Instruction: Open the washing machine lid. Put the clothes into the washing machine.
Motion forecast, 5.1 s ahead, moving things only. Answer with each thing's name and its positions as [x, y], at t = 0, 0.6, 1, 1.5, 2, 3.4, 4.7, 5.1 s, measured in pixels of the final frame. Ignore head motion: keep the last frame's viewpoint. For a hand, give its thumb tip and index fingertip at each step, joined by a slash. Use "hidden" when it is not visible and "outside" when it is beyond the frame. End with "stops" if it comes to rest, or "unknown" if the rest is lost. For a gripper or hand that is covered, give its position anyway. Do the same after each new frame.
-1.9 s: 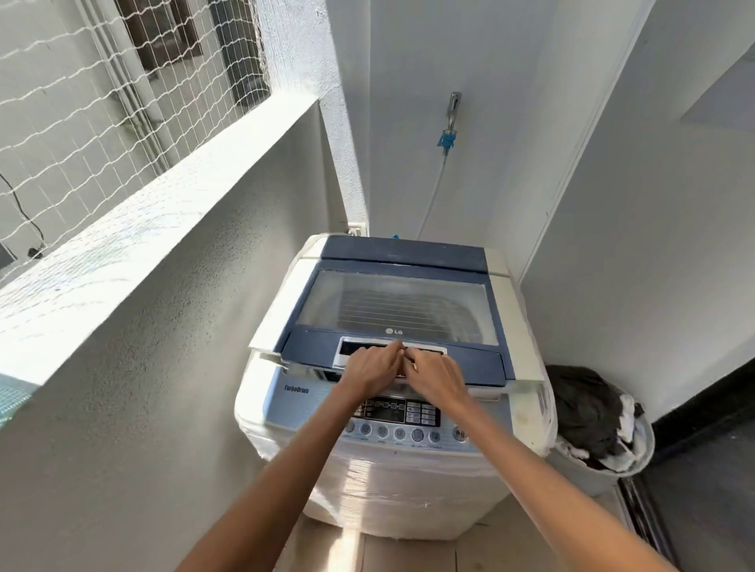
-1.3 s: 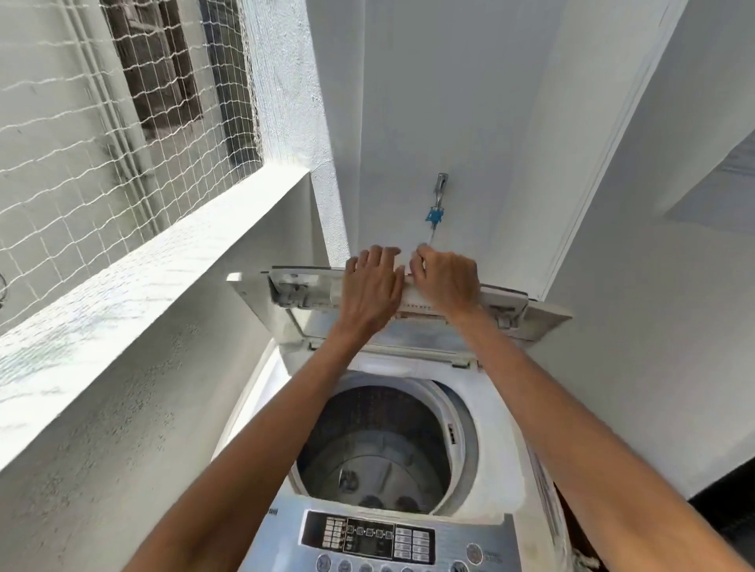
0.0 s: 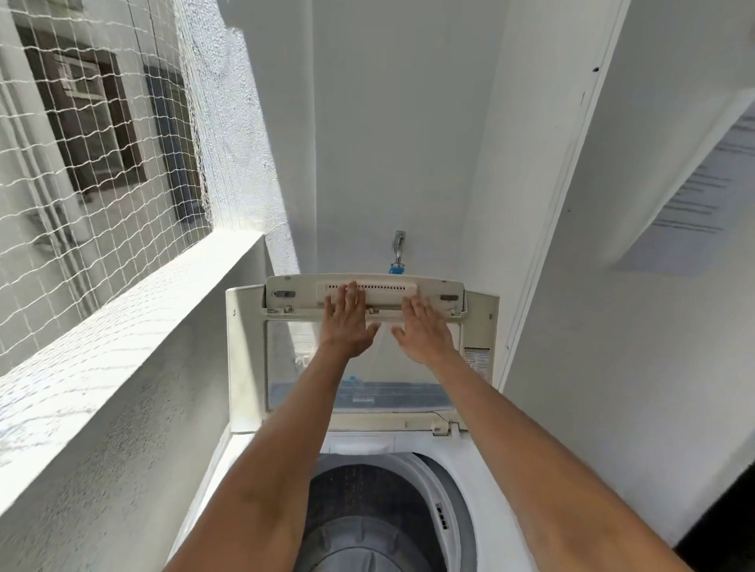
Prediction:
washing machine lid with glass window: [366, 357] [558, 405] stops
dark grey-brown garment: [589, 553] [589, 553] [589, 553] [588, 544] [623, 542] [699, 442] [653, 460] [654, 423]
left hand: [378, 320]/[357, 285] [515, 432]/[502, 405] [633, 525]/[623, 526] [587, 555]/[573, 562] [579, 514]/[587, 520] [677, 318]/[680, 326] [626, 292]/[626, 289] [574, 295]/[559, 290]
right hand: [392, 323]/[407, 293] [531, 439]/[525, 428] [662, 539]/[651, 527] outside [655, 542]/[652, 544] [688, 400]/[698, 417] [626, 327]/[642, 337] [611, 260]/[604, 242]

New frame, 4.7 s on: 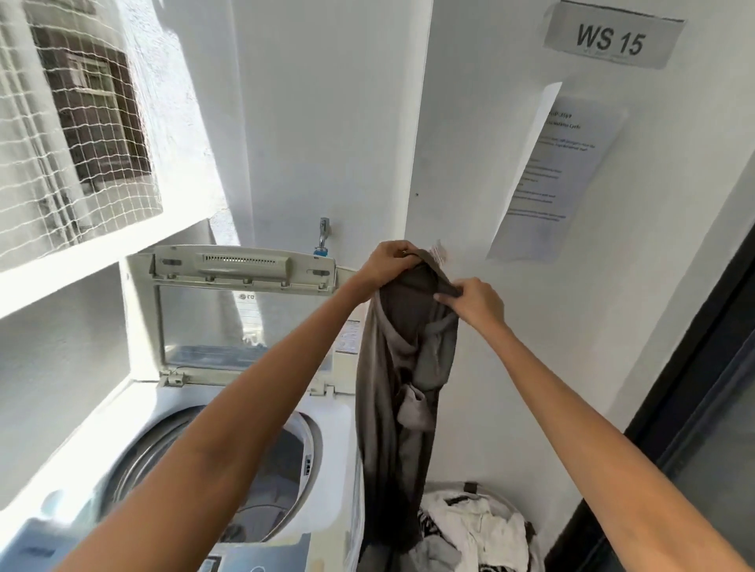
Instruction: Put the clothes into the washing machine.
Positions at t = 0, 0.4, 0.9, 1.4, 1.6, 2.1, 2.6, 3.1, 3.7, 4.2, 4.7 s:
dark grey-brown garment: [401, 395] [387, 359] [340, 321] [250, 296] [221, 320] [225, 463] [249, 551] [226, 547] stops
white T-shirt: [460, 525] [460, 525] [460, 525] [460, 525] [460, 525] [460, 525] [460, 525] [460, 525] [464, 523] [464, 510] [474, 404]
left hand: [419, 260]/[423, 258] [380, 262]/[378, 259] [327, 202]/[326, 196] [231, 269]/[223, 264] [215, 301]/[211, 294] [164, 446]/[160, 459] [182, 467]/[190, 469] [326, 391]/[334, 388] [448, 506]/[450, 504] [434, 498]/[437, 494] [475, 398]/[463, 389]
right hand: [435, 294]/[449, 304] [391, 229]/[385, 214] [326, 242]/[331, 229] [260, 152]/[245, 147] [246, 192]/[225, 177] [251, 389]/[247, 390] [264, 468]/[251, 467] [333, 396]/[326, 391] [479, 525]/[480, 524] [471, 484]/[467, 486] [498, 343]/[495, 342]

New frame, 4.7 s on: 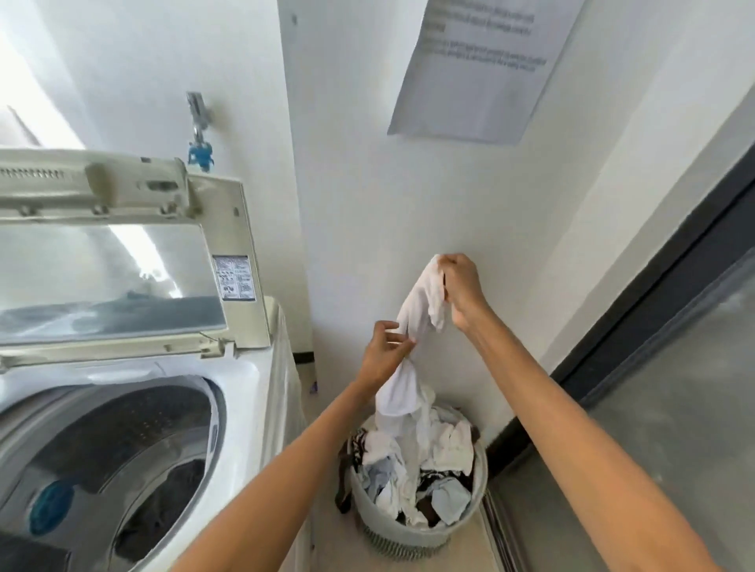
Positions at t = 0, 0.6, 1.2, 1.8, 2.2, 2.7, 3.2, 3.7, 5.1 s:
white T-shirt: [410, 354] [364, 338] [379, 376] [398, 315] [416, 302] [415, 346] [373, 310] [360, 269] [99, 459]
left hand: [413, 341]/[400, 329] [401, 160]/[415, 175] [408, 131]/[389, 146] [443, 226]/[413, 224] [338, 290]/[319, 266] [302, 214]/[297, 217] [319, 142]/[330, 144] [337, 58]/[344, 62] outside
right hand: [442, 270]/[437, 271] [502, 145]/[517, 125] [390, 67]/[416, 98] [489, 34]/[493, 38] [591, 104]/[573, 68] [564, 178]/[569, 185] [471, 114]/[480, 133] [382, 253]/[423, 187] [97, 408]/[91, 417]

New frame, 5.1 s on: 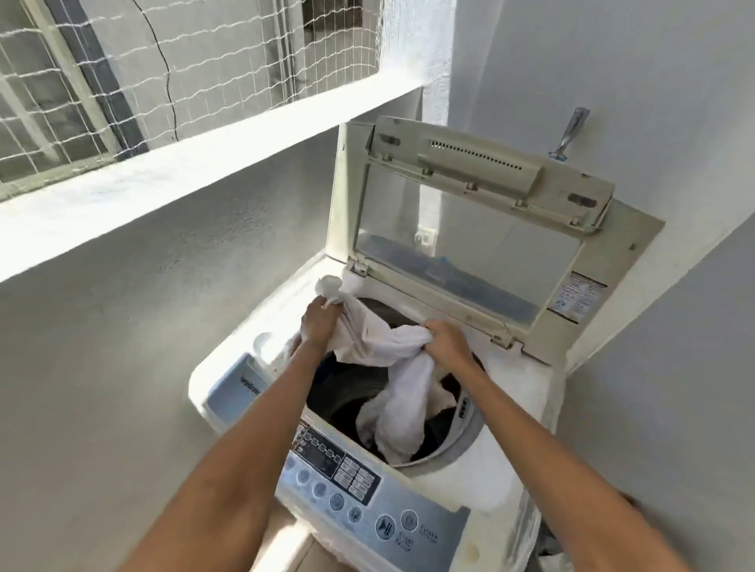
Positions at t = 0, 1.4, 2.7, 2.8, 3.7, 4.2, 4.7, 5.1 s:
white T-shirt: [395, 372] [397, 410] stops
white long-sleeved shirt: hidden [640, 523] outside outside outside outside [715, 332] [533, 305]
left hand: [339, 303]/[334, 306] [609, 498]/[610, 501] outside outside outside outside outside [411, 233]/[409, 242]
right hand: [424, 340]/[421, 346] [641, 529]/[633, 515] outside outside outside outside [725, 316]/[733, 311] [577, 233]/[565, 225]

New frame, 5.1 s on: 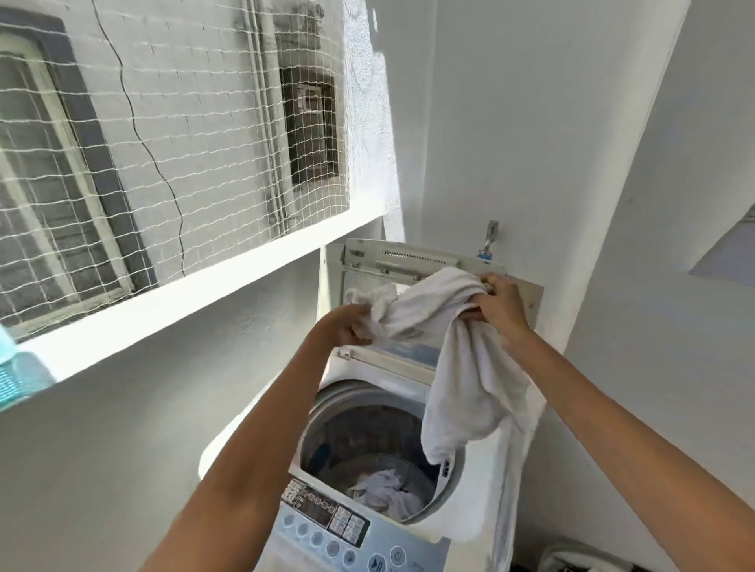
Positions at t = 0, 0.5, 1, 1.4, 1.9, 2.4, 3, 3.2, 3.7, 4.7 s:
white long-sleeved shirt: [460, 348] [368, 443] [380, 493] [394, 493] stops
grey, blue and navy colour-block shirt: outside outside outside outside outside outside outside outside outside [694, 424]
left hand: [373, 311]/[372, 318] [326, 402]/[330, 402] [350, 432]/[345, 433] [438, 399]/[445, 403] [624, 518]/[623, 520] outside [578, 565]/[577, 558] outside/[597, 545] [625, 543]/[627, 540] [744, 322]/[723, 327]
right hand: [473, 296]/[465, 292] [388, 399]/[384, 395] [361, 476]/[357, 467] [452, 413]/[450, 407] [634, 525]/[634, 525] outside [629, 571]/[631, 571] [636, 565]/[639, 567] outside/[651, 560] outside

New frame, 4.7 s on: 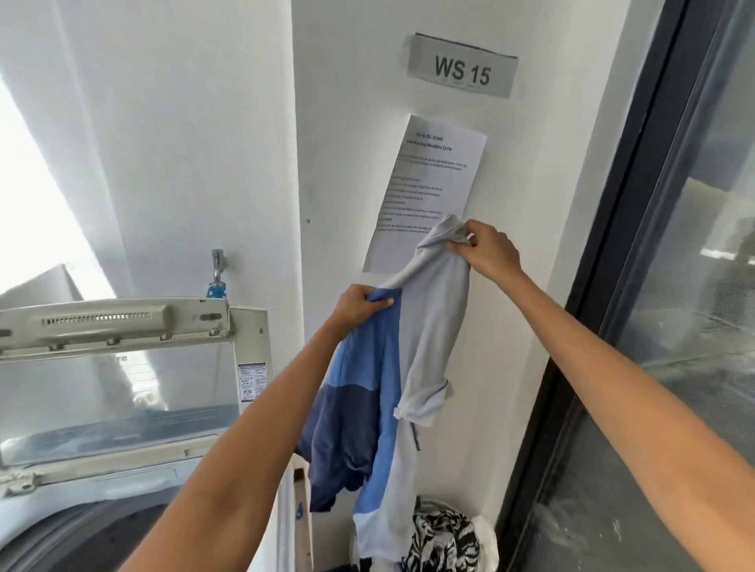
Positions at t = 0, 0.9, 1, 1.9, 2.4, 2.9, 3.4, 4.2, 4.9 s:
grey, blue and navy colour-block shirt: [383, 389] [375, 445] [383, 467] [382, 447] [394, 402] [340, 420] [221, 388] [16, 542] outside
left hand: [392, 302]/[383, 309] [369, 320]/[372, 321] [377, 316]/[382, 319] [338, 356]/[336, 361] [346, 307]/[351, 298] [338, 295]/[341, 295] [163, 213]/[167, 223] outside outside
right hand: [450, 242]/[463, 245] [447, 312]/[446, 292] [427, 328]/[420, 285] [457, 282]/[457, 274] [394, 281]/[398, 277] [362, 285]/[366, 266] [255, 329]/[245, 330] [100, 467]/[96, 461] outside

